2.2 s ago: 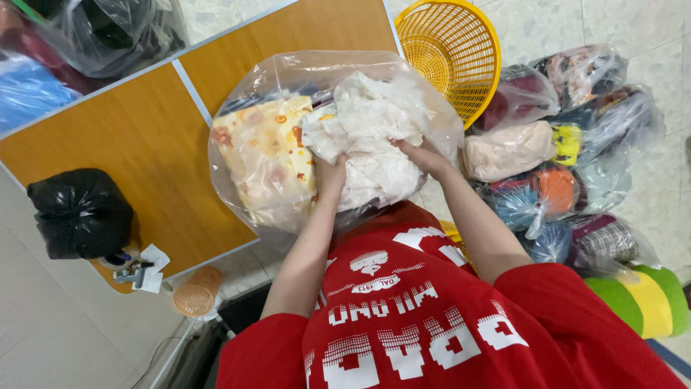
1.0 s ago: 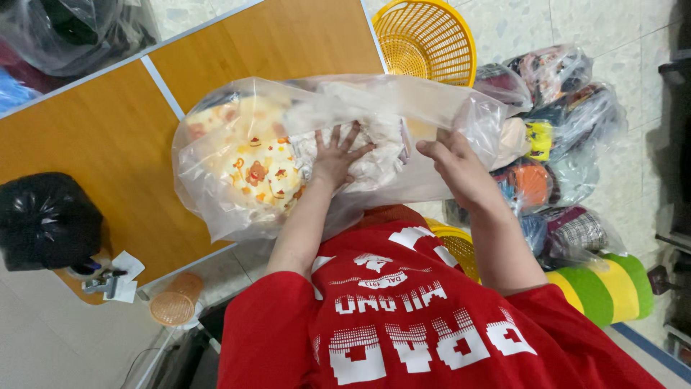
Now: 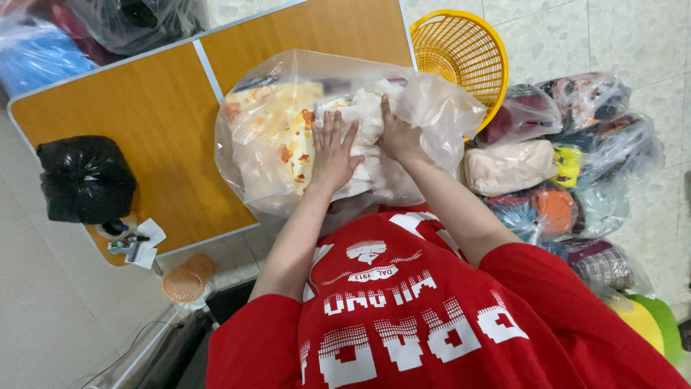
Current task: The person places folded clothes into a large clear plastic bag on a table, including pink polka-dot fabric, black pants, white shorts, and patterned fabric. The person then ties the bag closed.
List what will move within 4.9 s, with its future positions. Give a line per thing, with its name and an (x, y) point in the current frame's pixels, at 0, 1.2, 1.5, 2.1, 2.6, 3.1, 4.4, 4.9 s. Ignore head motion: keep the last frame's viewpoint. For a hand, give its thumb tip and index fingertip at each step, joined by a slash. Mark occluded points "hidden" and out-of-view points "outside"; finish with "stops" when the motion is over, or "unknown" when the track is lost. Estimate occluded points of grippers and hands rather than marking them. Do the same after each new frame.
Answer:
large clear plastic bag: (340, 132) (328, 141) (341, 128) (329, 113) (326, 99) (334, 108) (282, 137) (282, 137)
left hand: (364, 158)/(357, 119) (259, 131)/(239, 101) (313, 146)/(316, 129) (311, 84)/(304, 81) (318, 95)/(313, 68) (320, 117)/(313, 106) (143, 192)/(129, 186) (84, 203)/(76, 241)
right hand: (374, 144)/(387, 98) (341, 82)/(344, 40) (349, 35)/(359, 36) (310, 41)/(316, 41) (318, 56)/outside (312, 8)/(309, 13) (282, 83)/(267, 48) (291, 121)/(272, 110)

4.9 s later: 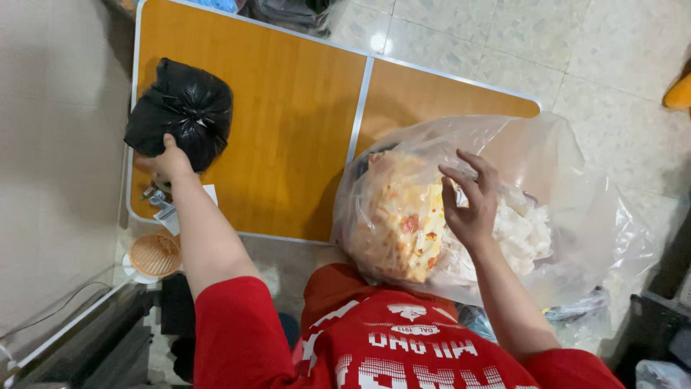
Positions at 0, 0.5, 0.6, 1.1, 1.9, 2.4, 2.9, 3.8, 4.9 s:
large clear plastic bag: (470, 211) (470, 211) (470, 211) (470, 211) (489, 200) (505, 208) (509, 210) (499, 215) (456, 215)
small black plastic bundle: (181, 115) (221, 102) (223, 101) (232, 98) (501, 192) (451, 152) (467, 157) stops
left hand: (169, 135)/(136, 164) (234, 123)/(231, 152) (235, 122)/(246, 133) (236, 122)/(242, 126) (426, 209)/(431, 176) (468, 156)/(466, 154) (455, 147)/(457, 140) (436, 204)/(447, 193) (362, 226)/(368, 220)
right hand: (446, 182)/(444, 168) (423, 202)/(410, 188) (421, 212)/(406, 201) (413, 255)/(402, 243) (512, 120)/(513, 107) (498, 150)/(492, 142) (514, 136)/(506, 123) (482, 199)/(470, 191) (510, 221)/(527, 178)

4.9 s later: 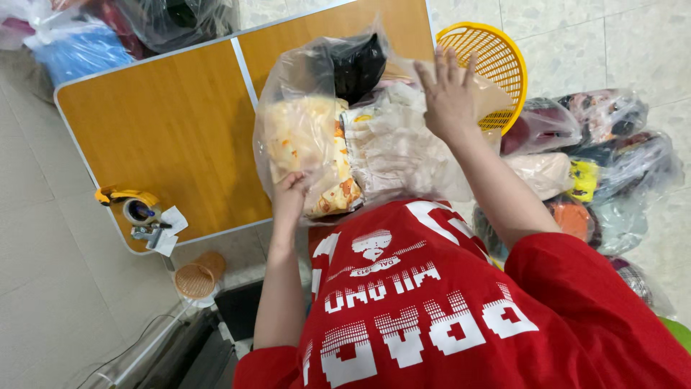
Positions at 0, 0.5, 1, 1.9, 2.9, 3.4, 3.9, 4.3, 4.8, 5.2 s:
large clear plastic bag: (362, 130) (363, 128) (352, 143) (332, 138) (350, 128) (337, 124) (316, 114) (330, 116) (325, 110) (326, 102)
left hand: (303, 185)/(307, 177) (289, 199)/(285, 188) (256, 192)/(246, 186) (289, 209)/(280, 203) (264, 180)/(268, 173) (286, 193)/(288, 178) (255, 212)/(268, 197) (250, 177)/(249, 177) (278, 155)/(267, 153) (262, 165)/(263, 164)
right hand: (431, 111)/(417, 59) (489, 123)/(500, 95) (471, 83)/(467, 90) (416, 127)/(433, 62) (490, 78)/(490, 50) (330, 158)/(334, 142) (322, 157)/(305, 144) (322, 175)/(315, 152) (322, 172)/(300, 151) (320, 167)/(302, 153)

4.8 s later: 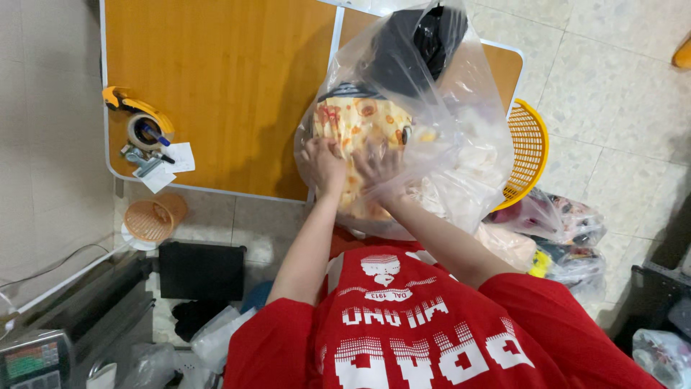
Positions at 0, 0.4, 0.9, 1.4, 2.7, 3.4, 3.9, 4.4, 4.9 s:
large clear plastic bag: (408, 130) (416, 124) (429, 129) (439, 134) (432, 144) (433, 143) (448, 152) (465, 160) (451, 152)
left hand: (340, 148)/(330, 141) (323, 152)/(323, 151) (328, 167)/(326, 165) (325, 162)/(321, 158) (341, 143)/(318, 124) (413, 172)/(411, 161) (363, 185)/(353, 173) (396, 206)/(412, 201) (426, 180)/(437, 175)
right hand: (364, 178)/(355, 150) (363, 172)/(353, 152) (361, 165)/(353, 139) (411, 160)/(415, 123) (527, 158)/(525, 149) (517, 172)/(519, 162) (519, 199)/(541, 170) (540, 212)/(560, 173) (461, 174)/(459, 153)

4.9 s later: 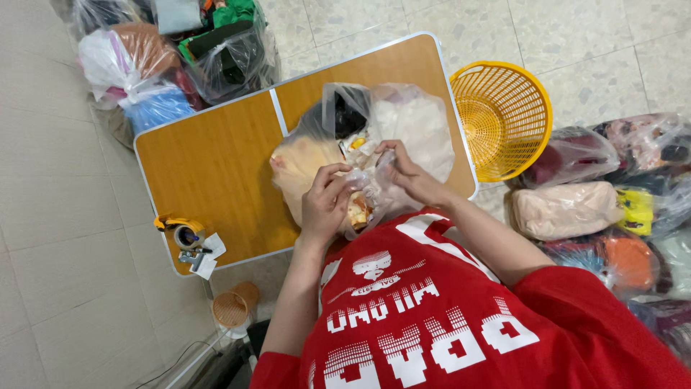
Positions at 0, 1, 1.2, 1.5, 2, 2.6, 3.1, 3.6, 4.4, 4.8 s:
large clear plastic bag: (362, 157) (367, 157) (369, 157) (370, 157) (367, 156) (370, 157) (372, 160) stops
left hand: (349, 187)/(352, 179) (375, 206)/(375, 192) (382, 198)/(370, 183) (399, 198)/(388, 174) (377, 176)/(372, 160) (376, 190)/(382, 177) (367, 180)/(372, 173) (358, 169)/(359, 168) (371, 196)/(370, 172) (367, 190)/(368, 172)
right hand: (384, 169)/(379, 154) (362, 172)/(366, 174) (365, 158)/(364, 163) (364, 158)/(376, 132) (346, 168)/(358, 144) (365, 142)/(362, 154) (384, 160)/(392, 171) (374, 186)/(369, 167) (374, 187)/(366, 171) (380, 191)/(371, 172)

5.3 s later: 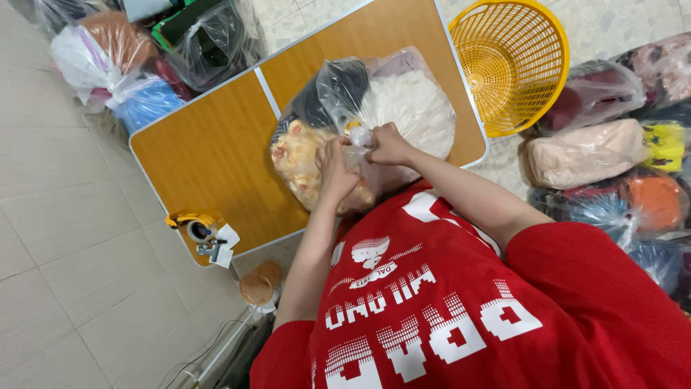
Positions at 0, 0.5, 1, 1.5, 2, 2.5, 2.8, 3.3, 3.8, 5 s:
large clear plastic bag: (362, 130) (360, 140) (359, 139) (357, 143) (357, 143) (361, 145) (360, 144) (363, 139) (359, 138) (366, 141)
left hand: (357, 168)/(345, 140) (350, 173)/(343, 171) (369, 181)/(352, 170) (356, 186)/(348, 193) (353, 198)/(348, 195) (348, 212)/(343, 210) (341, 212)/(338, 198) (354, 159)/(344, 143) (377, 165)/(356, 156) (368, 166)/(362, 152)
right hand: (371, 159)/(372, 149) (363, 167)/(367, 159) (370, 162)/(367, 155) (353, 158)/(364, 164) (367, 123)/(377, 123) (383, 115)/(395, 113) (372, 122)/(377, 109) (370, 159)/(366, 144) (357, 150)/(366, 137) (361, 151)/(358, 137)

